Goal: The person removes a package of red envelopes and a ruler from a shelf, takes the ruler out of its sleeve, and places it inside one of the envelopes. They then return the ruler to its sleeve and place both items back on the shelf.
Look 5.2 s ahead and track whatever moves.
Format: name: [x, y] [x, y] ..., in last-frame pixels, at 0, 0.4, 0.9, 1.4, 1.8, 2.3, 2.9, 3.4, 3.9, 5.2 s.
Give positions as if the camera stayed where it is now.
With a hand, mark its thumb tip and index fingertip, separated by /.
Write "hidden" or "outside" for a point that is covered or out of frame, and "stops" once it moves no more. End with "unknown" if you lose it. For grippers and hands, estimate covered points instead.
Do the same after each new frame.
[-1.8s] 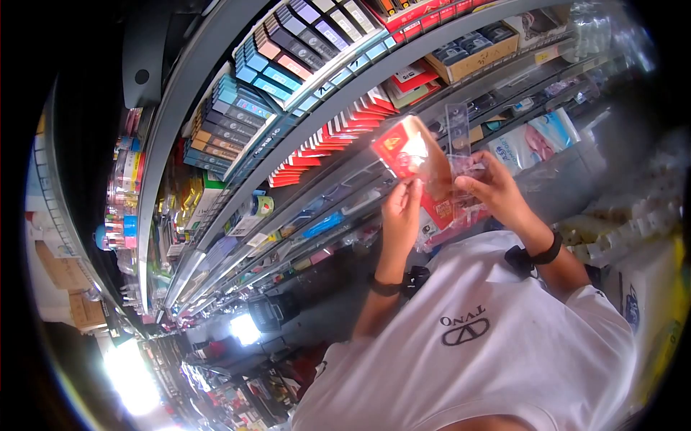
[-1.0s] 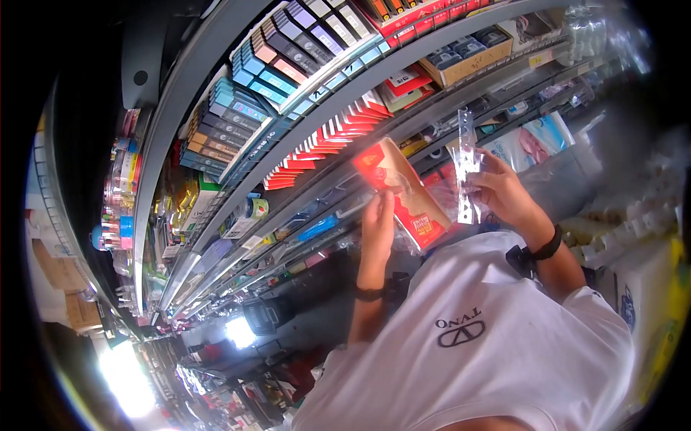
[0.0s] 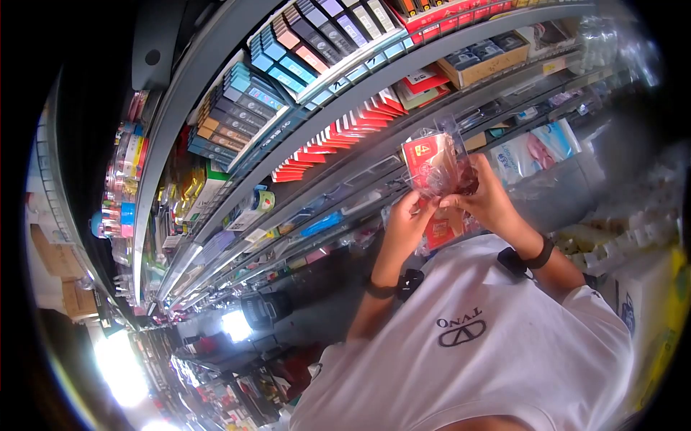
red and tan ruler-set sleeve: [436, 185] [420, 192] [438, 196] [434, 197] [433, 199] [399, 190] [393, 187] [414, 193] [430, 197] [402, 185]
clear plastic ruler set: [456, 159] [467, 149] [456, 156] [459, 155] [457, 157] [486, 147] [470, 155] [458, 150] [443, 157] [440, 156]
left hand: [437, 200]/[436, 196] [414, 196]/[416, 198] [432, 204]/[425, 204] [433, 203]/[426, 199] [432, 203]/[429, 201] [379, 188]/[387, 186] [372, 190]/[379, 185] [404, 192]/[405, 190] [430, 201]/[428, 196] [392, 191]/[396, 188]
right hand: [444, 199]/[460, 162] [454, 183]/[466, 160] [449, 185]/[460, 164] [454, 185]/[464, 165] [453, 186]/[461, 165] [484, 143]/[483, 144] [478, 166]/[467, 142] [459, 178]/[461, 159] [447, 186]/[460, 165] [457, 165]/[448, 168]

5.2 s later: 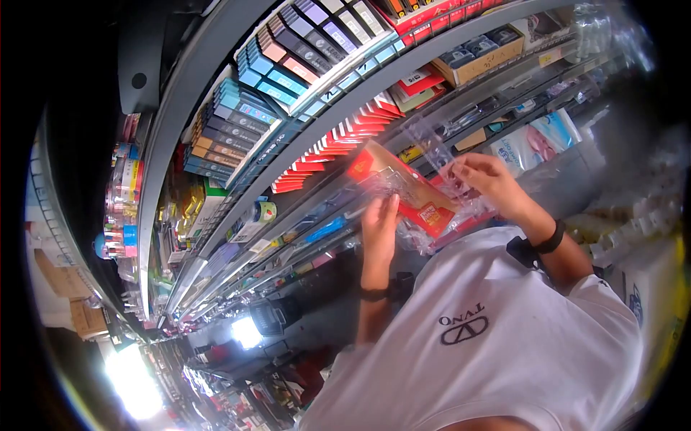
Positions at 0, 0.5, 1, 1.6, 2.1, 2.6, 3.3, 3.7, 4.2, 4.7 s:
red and tan ruler-set sleeve: [403, 190] [423, 198] [424, 189] [414, 183] [417, 184] [428, 190] [420, 192] [423, 193] [423, 192] [403, 195]
clear plastic ruler set: [439, 161] [435, 202] [442, 203] [443, 212] [445, 216] [447, 212] [437, 211] [443, 214] [449, 207] [513, 162]
left hand: [393, 197]/[397, 193] [415, 202]/[421, 196] [416, 196]/[420, 191] [417, 199]/[416, 187] [415, 202]/[418, 186] [436, 221]/[435, 199] [434, 220]/[426, 206] [423, 212]/[425, 206] [425, 209]/[423, 200] [403, 203]/[391, 185]
right hand: [458, 169]/[448, 172] [439, 197]/[436, 188] [439, 199]/[442, 197] [443, 203]/[429, 176] [447, 212]/[428, 190] [448, 201]/[434, 177] [447, 210]/[430, 169] [449, 215]/[432, 183] [447, 206]/[441, 189] [516, 171]/[507, 156]

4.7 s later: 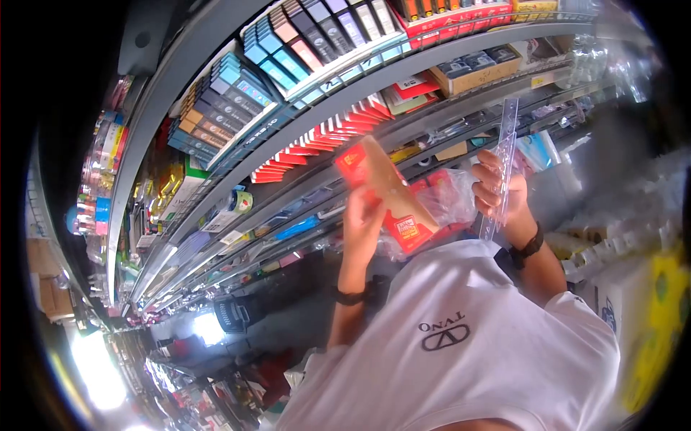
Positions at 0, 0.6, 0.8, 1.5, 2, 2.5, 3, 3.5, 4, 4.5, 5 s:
red and tan ruler-set sleeve: [387, 195] [388, 189] [391, 190] [394, 192] [399, 194] [404, 190] [402, 187] [402, 183] [408, 178] [414, 173] [395, 172]
clear plastic ruler set: [501, 170] [428, 180] [430, 181] [400, 229] [440, 169] [421, 179] [409, 183] [409, 176] hidden hidden hidden
left hand: [386, 203]/[376, 184] [380, 199]/[358, 175] [371, 196]/[366, 183] [402, 202]/[387, 179] [389, 206]/[385, 183] [400, 203]/[391, 184] [396, 192]/[390, 182] [385, 183]/[384, 176] [398, 181]/[390, 175] [405, 184]/[395, 171] [396, 185]/[384, 168]
right hand: [503, 179]/[496, 164] [435, 188]/[431, 178] [436, 185]/[431, 175] [422, 234]/[418, 222] [447, 182]/[443, 172] [433, 198]/[433, 177] [423, 204]/[424, 183] [421, 196]/[419, 177] [416, 198]/[413, 180] [430, 187]/[426, 176] [454, 165]/[452, 150]

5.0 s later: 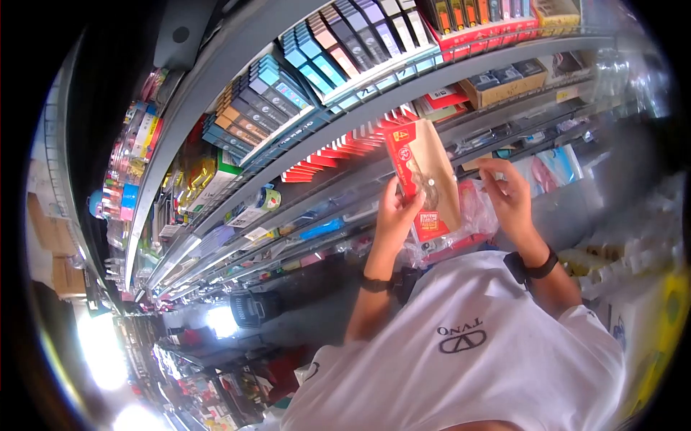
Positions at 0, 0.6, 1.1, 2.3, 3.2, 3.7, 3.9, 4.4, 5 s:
red and tan ruler-set sleeve: [423, 180] [454, 180] [471, 206] [425, 199] [442, 124] [412, 119] [410, 115] stops
left hand: [423, 192]/[413, 175] [447, 214]/[439, 197] [453, 225]/[450, 211] [391, 192]/[386, 180] [224, 401]/[208, 402] [218, 386]/[200, 384] [221, 400]/[201, 395] outside outside
right hand: [480, 176]/[479, 161] [460, 204]/[455, 187] [464, 218]/[459, 207] [464, 219]/[458, 206] [445, 134]/[452, 121] [399, 116]/[405, 99] [393, 116]/[399, 97] [406, 119]/[403, 101] [409, 130]/[405, 112]

